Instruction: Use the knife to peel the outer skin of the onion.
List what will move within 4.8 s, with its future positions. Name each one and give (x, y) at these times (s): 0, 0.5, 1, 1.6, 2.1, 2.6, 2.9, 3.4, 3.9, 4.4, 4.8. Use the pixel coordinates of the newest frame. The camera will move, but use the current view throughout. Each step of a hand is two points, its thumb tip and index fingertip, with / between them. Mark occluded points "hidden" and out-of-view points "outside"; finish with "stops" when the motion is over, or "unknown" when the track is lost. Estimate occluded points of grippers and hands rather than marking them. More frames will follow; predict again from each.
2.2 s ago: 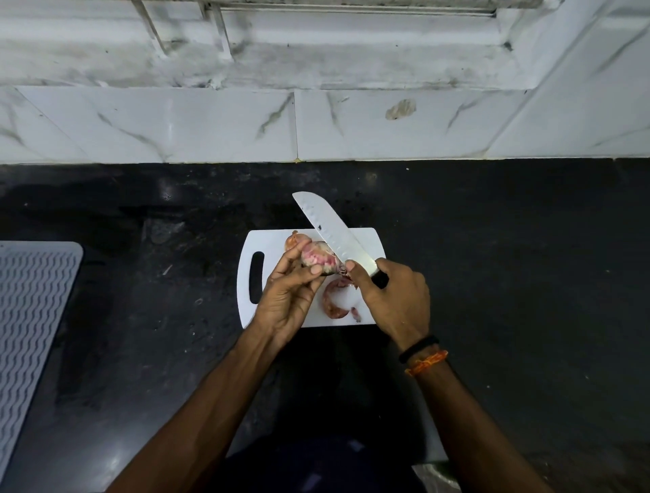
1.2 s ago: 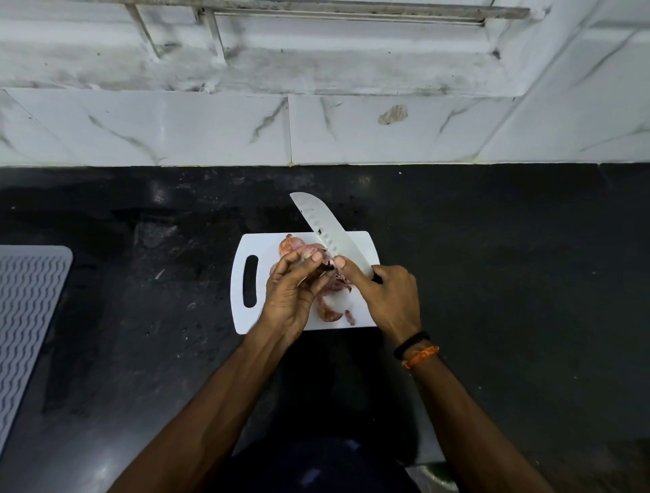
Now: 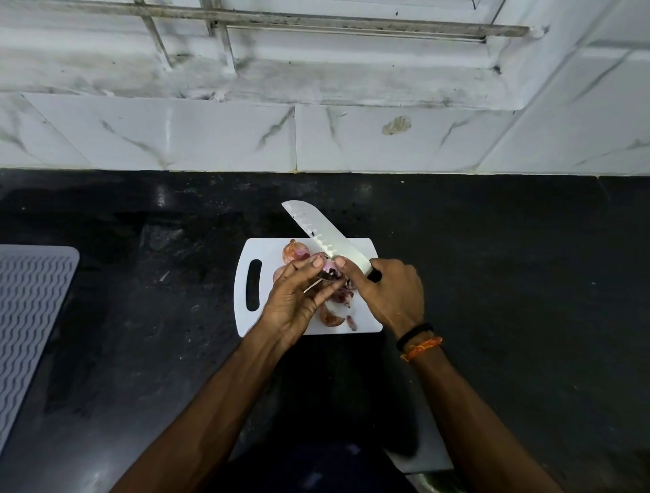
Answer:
black-handled kitchen knife: (343, 249) (343, 249) (360, 247) (349, 250) (343, 250) (352, 250) (347, 250) (346, 242) (349, 244) (356, 239) (346, 247)
left hand: (325, 262)/(326, 256) (319, 259)/(324, 256) (317, 248)/(317, 247) (319, 253)/(321, 252) (320, 258)/(326, 256) (318, 257)/(320, 254) (324, 261)/(328, 260) (327, 263)/(329, 257) (329, 270)/(317, 253) (333, 277)/(319, 254) (331, 277)/(315, 257)
right hand: (342, 260)/(368, 291) (340, 262)/(370, 290) (356, 262)/(370, 288) (355, 259)/(370, 284) (343, 261)/(368, 291) (353, 261)/(379, 294) (352, 261)/(377, 292) (356, 248)/(368, 281) (358, 255)/(373, 287) (364, 251)/(373, 283) (356, 256)/(373, 290)

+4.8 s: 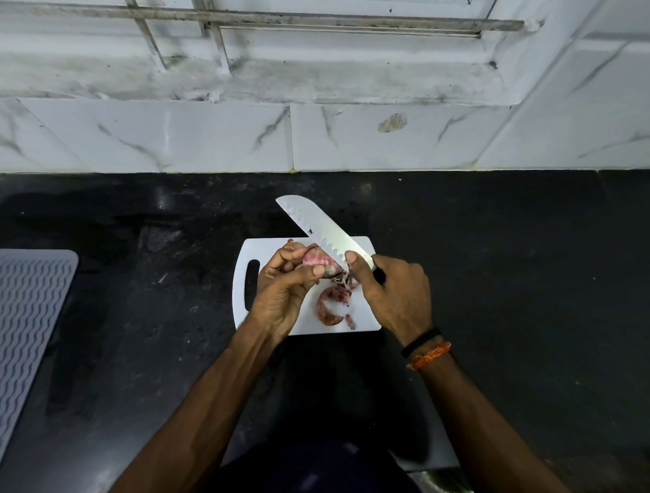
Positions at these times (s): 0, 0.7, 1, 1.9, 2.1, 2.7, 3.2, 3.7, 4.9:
black-handled kitchen knife: (342, 245) (341, 245) (353, 237) (341, 249) (345, 252) (352, 250) (343, 248) (338, 273) (330, 261)
partly peeled red onion: (321, 262) (323, 266) (322, 260) (325, 270) (328, 273) (323, 262) (327, 272) (320, 254) (326, 271)
left hand: (327, 275)/(311, 255) (323, 266)/(316, 258) (320, 259)/(312, 249) (320, 266)/(321, 261) (325, 267)/(326, 266) (314, 255)/(317, 251) (326, 258)/(324, 257) (309, 252)/(312, 251) (320, 260)/(318, 261)
right hand: (352, 254)/(371, 288) (338, 261)/(371, 288) (351, 252)/(373, 285) (339, 268)/(377, 292) (344, 267)/(378, 296) (353, 261)/(383, 293) (344, 261)/(378, 287) (333, 284)/(375, 308) (344, 259)/(358, 288)

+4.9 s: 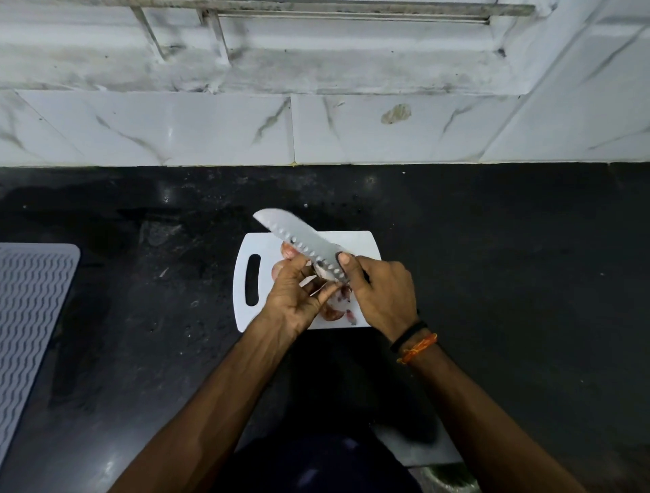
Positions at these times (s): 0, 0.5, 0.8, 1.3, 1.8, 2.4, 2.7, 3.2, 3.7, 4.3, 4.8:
black-handled kitchen knife: (330, 256) (354, 239) (347, 239) (340, 249) (358, 246) (358, 242) (353, 240) (342, 242) stops
partly peeled red onion: (327, 266) (329, 254) (328, 256) (316, 252) (314, 251) (312, 250) (312, 249) (311, 248) (315, 250) (313, 252) (312, 245)
left hand: (321, 255)/(319, 256) (324, 242)/(324, 245) (321, 242)/(323, 246) (308, 239)/(317, 242) (303, 242)/(308, 241) (303, 245)/(303, 242) (303, 250)/(304, 238) (318, 257)/(309, 230) (321, 263)/(315, 232) (323, 259)/(313, 239) (301, 235)/(309, 220)
right hand: (345, 254)/(359, 284) (374, 237)/(378, 272) (348, 251)/(369, 277) (334, 262)/(366, 286) (362, 255)/(382, 281) (362, 254)/(381, 280) (363, 245)/(369, 278) (355, 250)/(366, 281) (357, 246)/(371, 282) (334, 260)/(355, 270) (334, 264)/(357, 266)

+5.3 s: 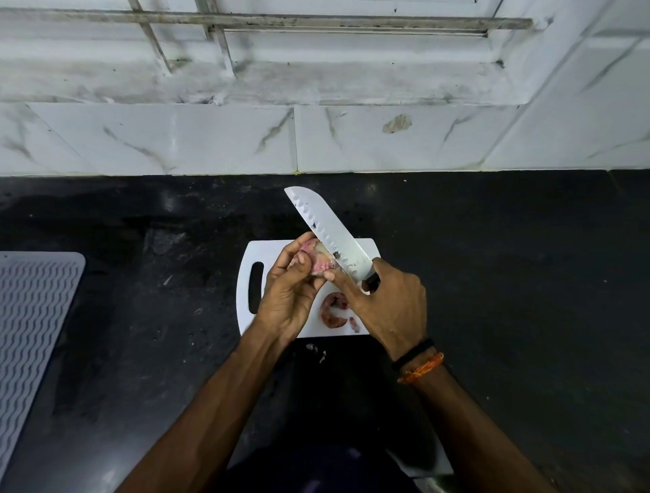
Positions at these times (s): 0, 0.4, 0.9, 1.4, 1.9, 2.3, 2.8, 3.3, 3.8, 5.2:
black-handled kitchen knife: (345, 250) (343, 253) (347, 250) (337, 261) (356, 246) (346, 245) (345, 241) (358, 243) (346, 248) (364, 250)
left hand: (312, 251)/(317, 235) (331, 269)/(322, 253) (314, 251)/(329, 251) (311, 256)/(316, 249) (312, 247)/(320, 246) (315, 250)/(323, 247) (323, 253)/(327, 250) (308, 245)/(318, 247) (310, 246)/(319, 249) (302, 241)/(323, 251)
right hand: (331, 275)/(360, 276) (338, 273)/(364, 284) (345, 266)/(379, 293) (337, 281)/(370, 300) (358, 264)/(389, 292) (350, 259)/(375, 289) (342, 254)/(375, 282) (356, 255)/(381, 291) (347, 263)/(371, 291) (356, 266)/(385, 291)

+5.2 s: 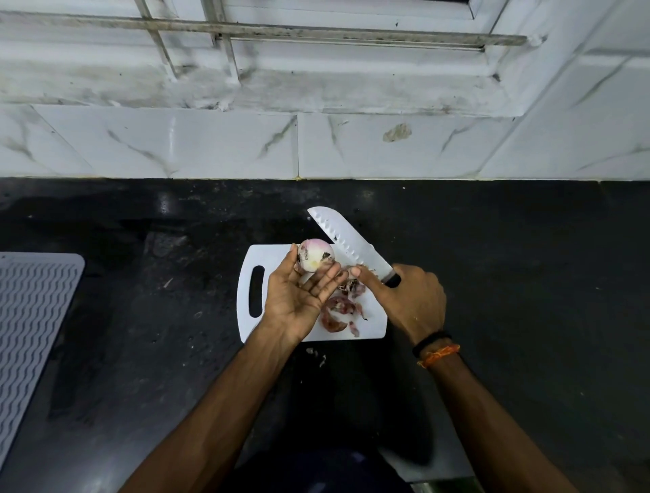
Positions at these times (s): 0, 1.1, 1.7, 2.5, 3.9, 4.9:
black-handled kitchen knife: (366, 255) (353, 257) (369, 260) (375, 267) (368, 279) (348, 255)
partly peeled red onion: (316, 255) (319, 262) (316, 255) (321, 259) (322, 268) (322, 273)
left hand: (304, 246)/(324, 255) (312, 250)/(323, 254) (304, 249)/(319, 257) (309, 255)/(319, 258) (312, 263)/(323, 262) (334, 283)/(329, 255)
right hand: (358, 271)/(386, 295) (340, 266)/(381, 288) (357, 270)/(400, 294) (366, 273)/(397, 297) (379, 284)/(388, 308) (366, 265)/(376, 295)

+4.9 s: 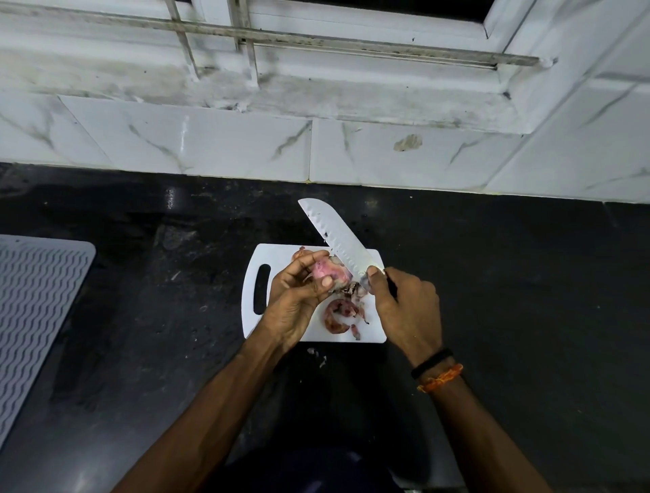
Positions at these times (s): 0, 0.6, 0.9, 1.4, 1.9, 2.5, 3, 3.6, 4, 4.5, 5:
black-handled kitchen knife: (355, 257) (345, 264) (358, 255) (360, 257) (355, 257) (343, 267) (360, 262) (351, 258) (350, 256) (346, 275) (364, 260)
partly peeled red onion: (330, 272) (326, 271) (328, 269) (327, 265) (326, 267) (319, 271) (321, 265) (321, 268) (323, 269) (312, 269) (323, 263)
left hand: (342, 282)/(337, 257) (341, 282)/(329, 260) (335, 267)/(332, 253) (335, 267)/(329, 244) (322, 268)/(327, 244) (323, 264)/(328, 253) (316, 260)/(322, 247) (319, 264)/(322, 244) (319, 266)/(323, 250) (308, 261)/(314, 260) (316, 257)/(321, 253)
right hand: (373, 268)/(381, 298) (344, 275)/(374, 309) (355, 268)/(387, 306) (357, 271)/(385, 306) (353, 271)/(384, 307) (336, 285)/(368, 309) (358, 279)/(384, 307) (348, 274)/(376, 302) (342, 275)/(384, 303) (339, 293)/(378, 319) (354, 276)/(388, 305)

